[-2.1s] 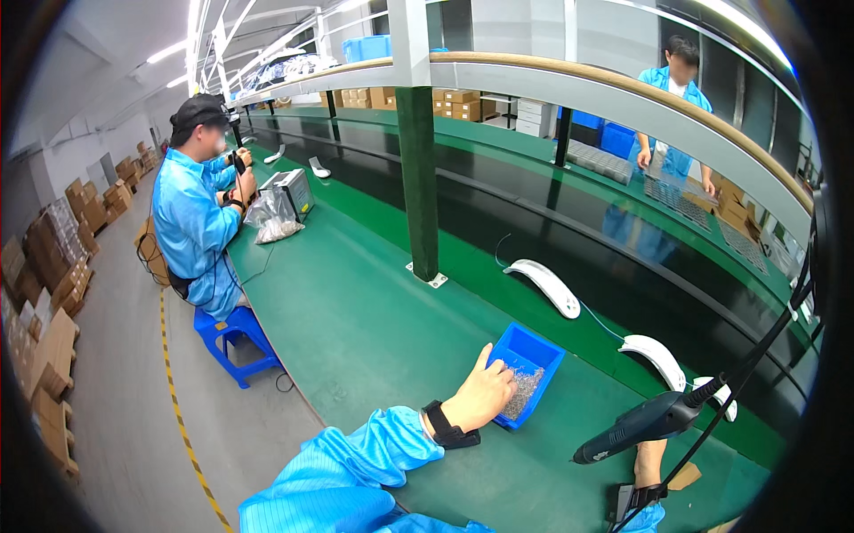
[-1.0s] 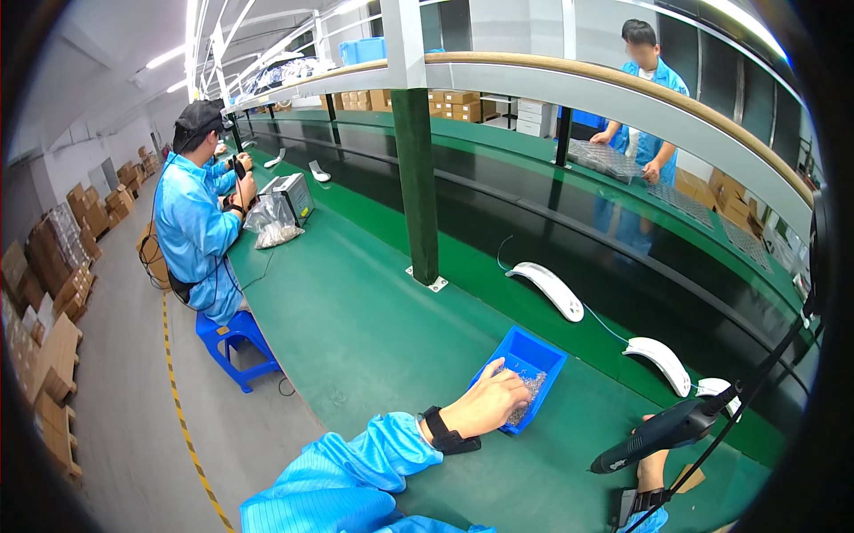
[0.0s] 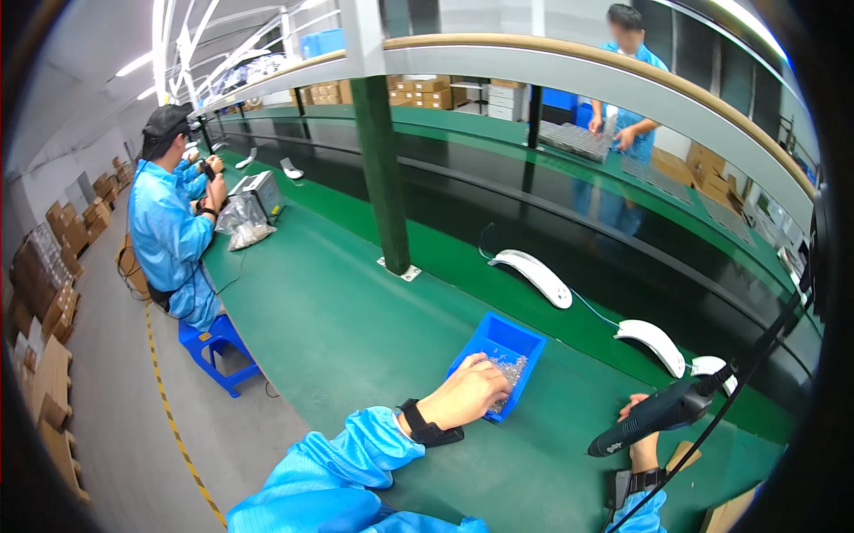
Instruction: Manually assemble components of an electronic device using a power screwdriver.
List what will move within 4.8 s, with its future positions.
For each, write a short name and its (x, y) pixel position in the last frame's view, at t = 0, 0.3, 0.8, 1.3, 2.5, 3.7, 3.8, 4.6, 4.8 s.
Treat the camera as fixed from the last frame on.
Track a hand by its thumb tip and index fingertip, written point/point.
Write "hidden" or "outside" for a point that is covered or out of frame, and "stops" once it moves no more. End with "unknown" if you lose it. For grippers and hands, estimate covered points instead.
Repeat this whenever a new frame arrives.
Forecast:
left hand: (503, 397)/(507, 393) (497, 398)/(499, 395) (493, 399)/(496, 395) (482, 390)/(483, 389) (480, 381)/(480, 374) (481, 375)/(484, 368) (479, 374)/(482, 367) (480, 353)/(480, 348) (483, 356)/(483, 350)
right hand: (635, 402)/(636, 400) (629, 401)/(629, 397) (629, 403)/(626, 398) (616, 398)/(611, 395) (611, 391)/(605, 392) (614, 384)/(606, 385) (616, 383)/(607, 384) (588, 395)/(580, 403) (591, 403)/(585, 408)

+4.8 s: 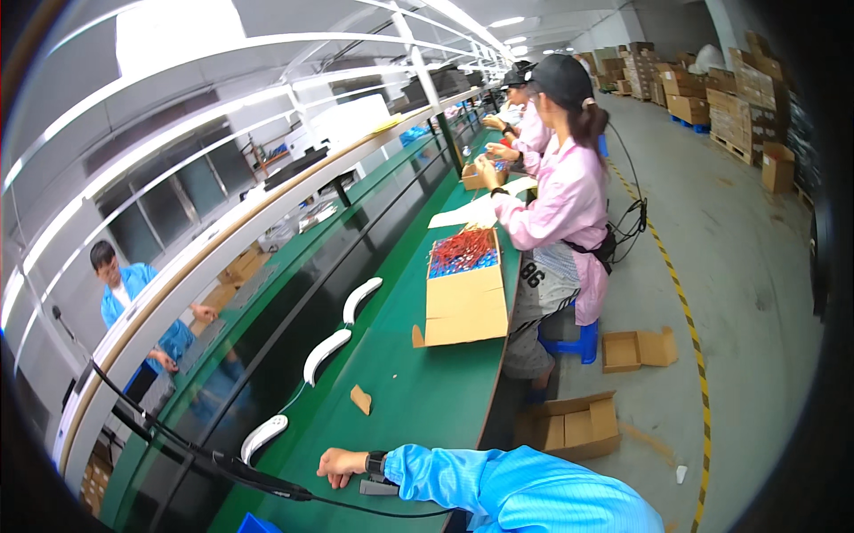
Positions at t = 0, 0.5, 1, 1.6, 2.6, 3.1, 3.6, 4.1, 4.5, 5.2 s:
right hand: (318, 472)/(325, 475) (313, 474)/(317, 476) (325, 457)/(326, 460) (337, 464)/(338, 464) (325, 458)/(322, 458) (325, 448)/(323, 449) (317, 462)/(317, 465) (320, 466)/(319, 466) (326, 463)/(327, 461) (324, 463)/(326, 463)

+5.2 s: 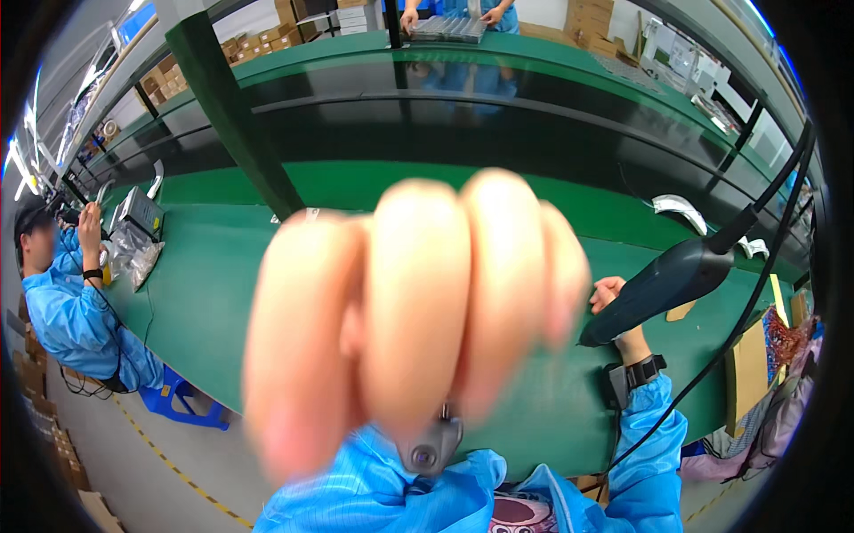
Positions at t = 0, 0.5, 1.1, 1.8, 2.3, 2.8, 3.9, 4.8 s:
black power screwdriver: (660, 288) (660, 288) (660, 288) (665, 316) (731, 302) (714, 336) (697, 314) (657, 277)
left hand: (286, 406)/(318, 467) (417, 101)/(433, 93) (393, 108)/(404, 105) (542, 324)/(543, 316) (137, 532)/(171, 530) (546, 391)/(551, 384) (551, 385)/(550, 380) (521, 356)/(518, 354)
right hand: (604, 285)/(600, 285) (605, 286)/(604, 286) (609, 284)/(602, 286) (612, 364)/(611, 282) (742, 341)/(667, 287) (708, 390)/(638, 324) (689, 367)/(618, 307) (594, 249)/(584, 236)

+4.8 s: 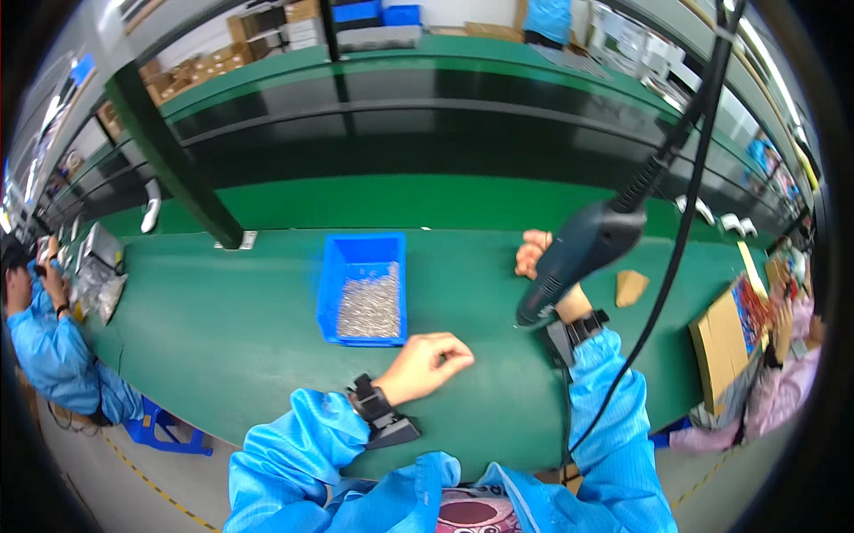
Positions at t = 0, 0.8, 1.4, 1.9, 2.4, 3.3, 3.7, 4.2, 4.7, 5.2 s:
curved white plastic housing with wire: (151, 207) (151, 207) (151, 207) (151, 207) (151, 207) (151, 207) (151, 207) (210, 193) (240, 188) (243, 194)
left hand: (468, 361)/(466, 359) (486, 362)/(482, 359) (479, 364)/(478, 359) (457, 364)/(455, 362) (455, 365)/(455, 359) (465, 368)/(468, 363) (305, 310)/(301, 309) (211, 231)/(212, 233) (235, 207)/(238, 202) (224, 198)/(226, 201)
right hand: (542, 245)/(532, 232) (549, 242)/(539, 239) (544, 255)/(532, 249) (514, 247)/(504, 250) (512, 247)/(503, 249) (523, 253)/(515, 249) (534, 248)/(526, 245) (540, 254)/(536, 251) (541, 256)/(535, 254) (539, 258)/(532, 257)

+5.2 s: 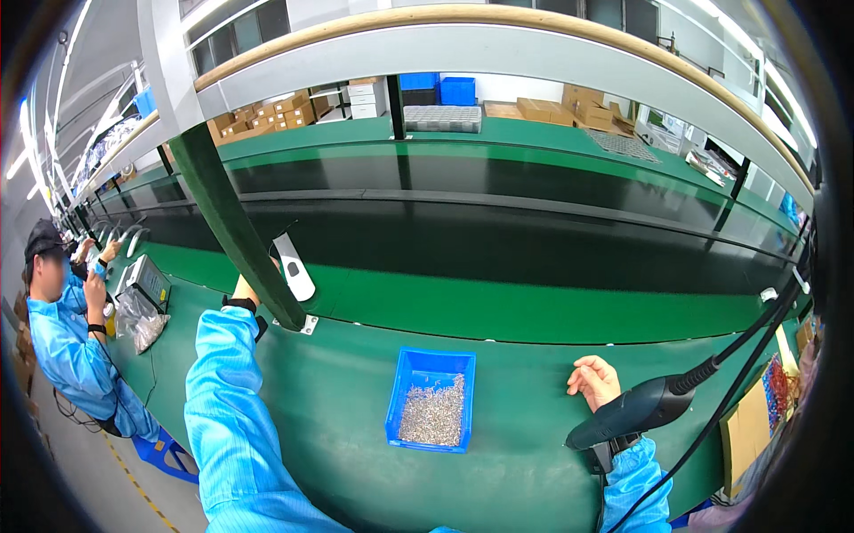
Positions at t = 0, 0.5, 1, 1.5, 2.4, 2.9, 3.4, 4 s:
black power screwdriver: (632, 412) (632, 412) (632, 412) (632, 412) (632, 412) (644, 422) (690, 432) (680, 445)
curved white plastic housing with wire: (294, 269) (312, 268) (318, 266) (330, 267) (273, 285) (434, 513) (498, 485) (492, 484)
left hand: (275, 270)/(276, 273) (309, 313)/(306, 310) (336, 308)/(337, 304) (340, 301)/(345, 297) (237, 221)/(242, 222) (470, 500)/(471, 497) (529, 463)/(533, 454) (471, 467)/(472, 462)
right hand: (582, 367)/(575, 366) (587, 366)/(580, 363) (577, 364)/(572, 364) (572, 365)/(567, 363) (582, 368)/(571, 360) (602, 458)/(584, 399) (678, 455)/(661, 386) (701, 459)/(663, 398)

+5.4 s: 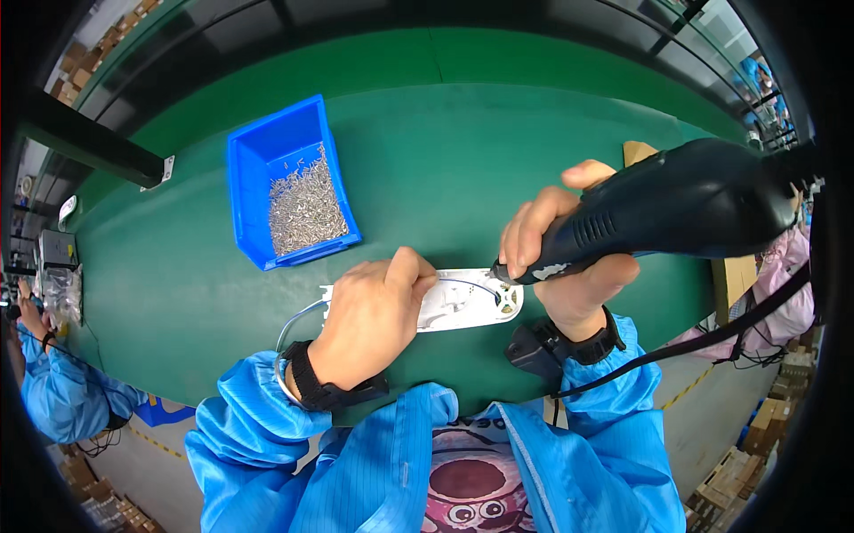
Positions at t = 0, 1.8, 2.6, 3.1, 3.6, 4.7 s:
black power screwdriver: (647, 213) (695, 346) (616, 325) (606, 337) (647, 397) (691, 362)
curved white plastic housing with wire: (424, 301) (412, 320) (412, 320) (406, 309) (407, 320) (422, 312)
left hand: (417, 284)/(418, 275) (295, 218)/(294, 210) (284, 197)/(281, 188) (390, 287)/(393, 277) (407, 294)/(410, 287) (469, 341)/(472, 280)
right hand: (641, 286)/(555, 167) (669, 367)/(584, 213) (627, 360)/(524, 208) (592, 389)/(517, 250) (611, 366)/(525, 222) (658, 413)/(615, 275)

